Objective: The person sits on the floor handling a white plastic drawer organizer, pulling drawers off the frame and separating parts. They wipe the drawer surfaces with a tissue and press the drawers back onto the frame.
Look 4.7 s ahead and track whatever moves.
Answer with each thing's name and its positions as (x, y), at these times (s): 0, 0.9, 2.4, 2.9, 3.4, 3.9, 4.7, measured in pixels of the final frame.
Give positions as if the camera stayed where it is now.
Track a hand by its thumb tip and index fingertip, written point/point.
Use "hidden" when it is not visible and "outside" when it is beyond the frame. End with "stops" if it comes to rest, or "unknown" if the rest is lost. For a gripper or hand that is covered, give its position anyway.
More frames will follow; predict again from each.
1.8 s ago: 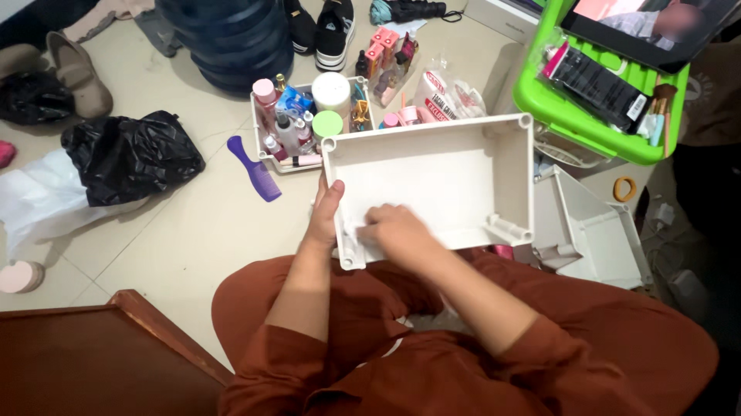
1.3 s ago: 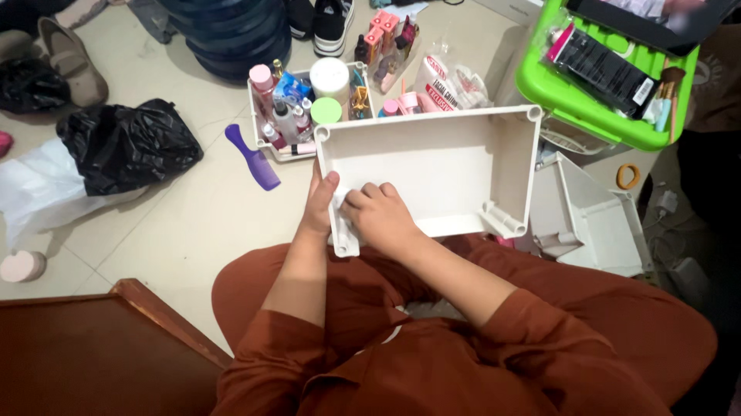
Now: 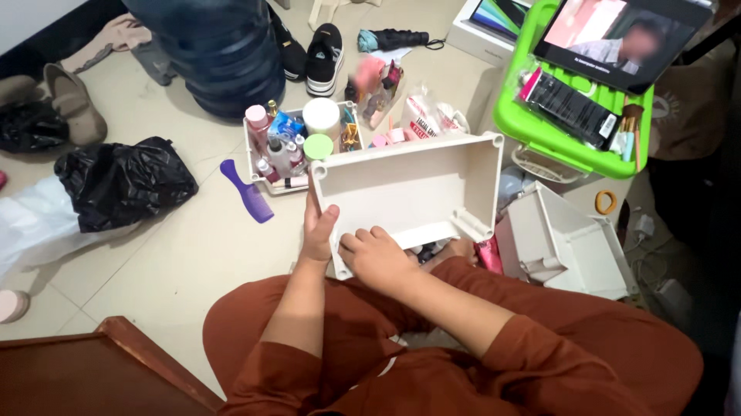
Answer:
white plastic organizer tray: (408, 199) (410, 197) (413, 179) (416, 202) (418, 186) (419, 188) (412, 196)
small crumpled white wipe: (339, 244) (341, 244) (349, 228) (339, 234) (343, 234) (354, 239) (343, 214)
right hand: (354, 261)/(343, 252) (351, 258)/(344, 252) (369, 245)/(350, 229) (350, 251)/(343, 242) (358, 246)/(344, 230) (366, 253)/(353, 237) (366, 231)/(350, 219)

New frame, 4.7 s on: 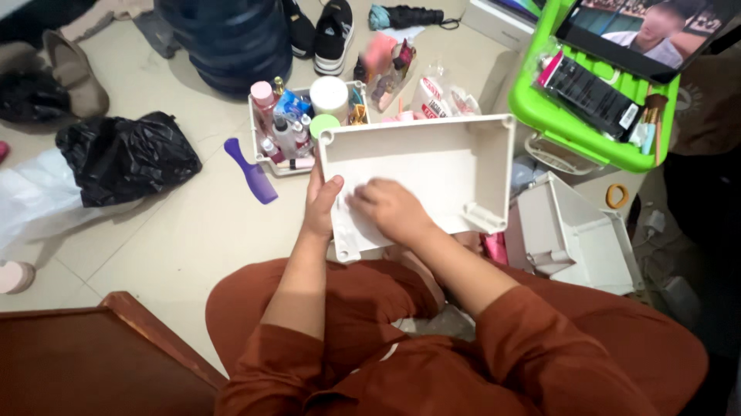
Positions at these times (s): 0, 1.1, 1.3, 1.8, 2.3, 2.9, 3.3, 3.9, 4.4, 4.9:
white plastic organizer tray: (419, 183) (414, 206) (427, 214) (412, 210) (402, 208) (411, 217) (402, 209) (399, 196) (399, 185) (396, 185)
small crumpled white wipe: (348, 198) (348, 154) (368, 168) (355, 166) (432, 161) (382, 175) (433, 156) (423, 144) (415, 134) (406, 135)
left hand: (334, 179)/(330, 144) (345, 188)/(339, 153) (347, 189)/(344, 156) (343, 190)/(335, 157) (338, 193)/(329, 157) (346, 202)/(335, 161) (342, 205)/(326, 161) (333, 198)/(318, 155) (327, 191)/(315, 149) (325, 193)/(316, 152)
right hand: (371, 216)/(355, 203) (359, 178)/(353, 168) (380, 180)/(377, 169) (368, 188)/(364, 177) (432, 182)/(430, 172) (399, 183)/(397, 174) (436, 167)/(436, 165) (426, 163)/(420, 150) (415, 151)/(408, 139) (401, 156)/(393, 147)

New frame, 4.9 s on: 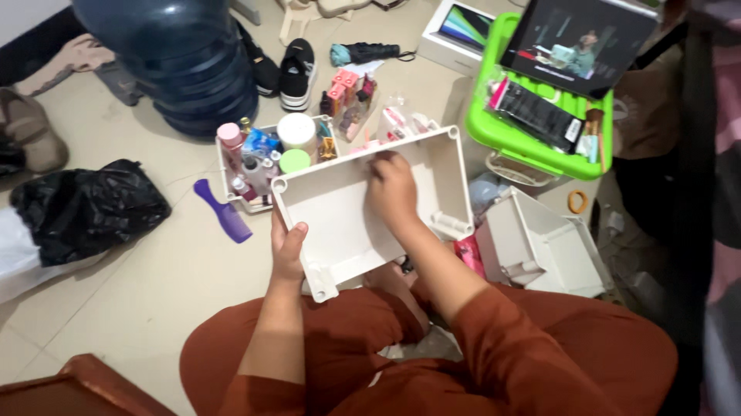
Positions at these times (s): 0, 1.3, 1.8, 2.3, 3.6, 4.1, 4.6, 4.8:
small crumpled white wipe: (375, 162) (319, 247) (397, 165) (391, 158) (406, 172) (418, 141) (408, 139) (413, 137)
left hand: (301, 225)/(288, 186) (300, 228)/(293, 191) (296, 223)/(287, 186) (301, 225)/(284, 184) (310, 246)/(274, 195) (305, 225)/(275, 186) (312, 241)/(281, 195) (313, 243)/(281, 194)
right hand: (372, 182)/(364, 175) (329, 264)/(319, 256) (394, 193)/(393, 181) (396, 180)/(396, 170) (412, 186)/(412, 183) (414, 158)/(413, 147) (406, 156)/(409, 150) (412, 152)/(412, 145)

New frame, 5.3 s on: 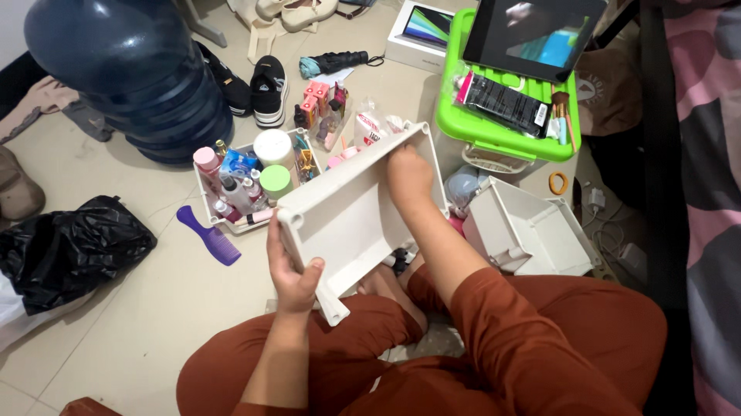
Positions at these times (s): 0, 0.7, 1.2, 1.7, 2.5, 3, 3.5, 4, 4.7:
white plastic organizer tray: (360, 217) (341, 208) (352, 216) (346, 216) (338, 214) (339, 205) (333, 201) (332, 196) (329, 193)
small crumpled white wipe: (390, 156) (391, 179) (379, 144) (382, 146) (385, 198) (378, 199) (365, 201) (344, 196) (371, 177)
left hand: (318, 259)/(275, 213) (285, 244)/(252, 206) (301, 255)/(263, 211) (295, 258)/(256, 211) (288, 251)/(247, 211) (284, 246)/(247, 207) (273, 248)/(242, 211) (267, 242)/(244, 209) (270, 240)/(236, 206)
right hand: (396, 158)/(398, 151) (397, 187)/(393, 178) (383, 163)/(383, 156) (382, 165)/(381, 156) (392, 203)/(391, 200) (382, 203)/(379, 193) (380, 207)/(376, 201) (361, 199)/(354, 192) (382, 190)/(378, 178)

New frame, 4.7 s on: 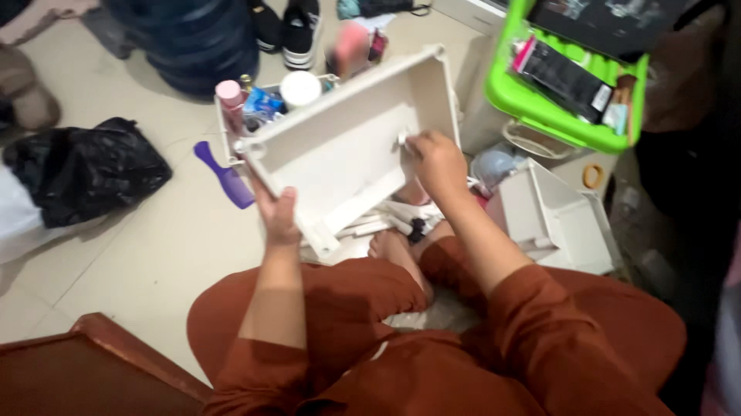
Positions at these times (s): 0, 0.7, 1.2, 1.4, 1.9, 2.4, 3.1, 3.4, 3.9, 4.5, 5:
white plastic organizer tray: (353, 150) (315, 129) (327, 127) (237, 101) (180, 120) (330, 144) (469, 208) (469, 212) (416, 161) (370, 159) (393, 157)
small crumpled white wipe: (403, 140) (285, 198) (301, 215) (314, 200) (253, 228) (185, 258) stops
large white tissue: hidden hidden hidden hidden hidden hidden outside outside (641, 218) (455, 204) (472, 218)
left hand: (287, 190)/(256, 150) (253, 183)/(212, 146) (279, 179)/(228, 141) (226, 178)/(148, 163) (142, 221)/(151, 173) (261, 182)/(243, 148) (382, 144)/(406, 108) (383, 150)/(411, 112) (336, 182)/(364, 149) (295, 188)/(310, 166) (317, 191)/(300, 158)
right hand: (408, 155)/(406, 142) (312, 207)/(301, 201) (318, 216)/(308, 215) (326, 203)/(313, 199) (274, 209)/(259, 198) (417, 267)/(425, 232) (704, 371)/outside outside (608, 284)/(631, 245) (488, 201)/(491, 194) (498, 210)/(501, 186)

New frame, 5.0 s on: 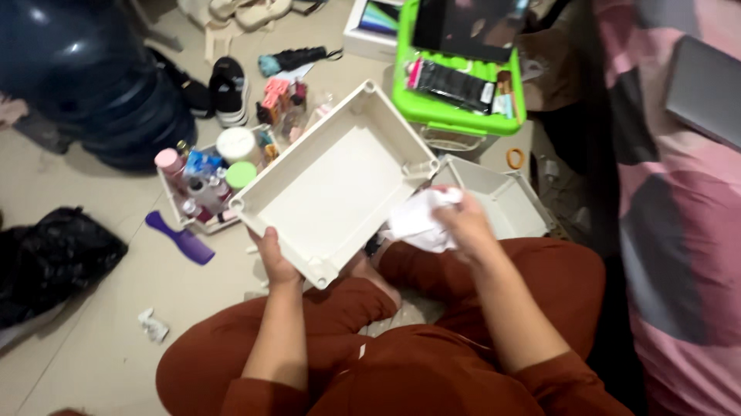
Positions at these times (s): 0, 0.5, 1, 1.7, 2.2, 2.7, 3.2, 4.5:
white plastic organizer tray: (336, 183) (331, 185) (330, 193) (355, 181) (352, 186) (353, 191) (355, 176) (315, 182)
large white tissue: (421, 220) (372, 166) (304, 225) (316, 238) (316, 221) (317, 229) (348, 220) (321, 241)
left hand: (271, 229)/(251, 204) (277, 234)/(245, 206) (268, 242)/(249, 214) (270, 242)/(256, 206) (280, 243)/(260, 210) (294, 246)/(260, 205) (289, 237)/(265, 202) (256, 237)/(233, 210)
right hand: (439, 206)/(436, 184) (347, 203)/(354, 167) (318, 244)/(314, 211) (329, 281)/(319, 253) (309, 263)/(305, 260) (312, 263)/(308, 259) (344, 227)/(344, 219) (341, 269)/(316, 247)

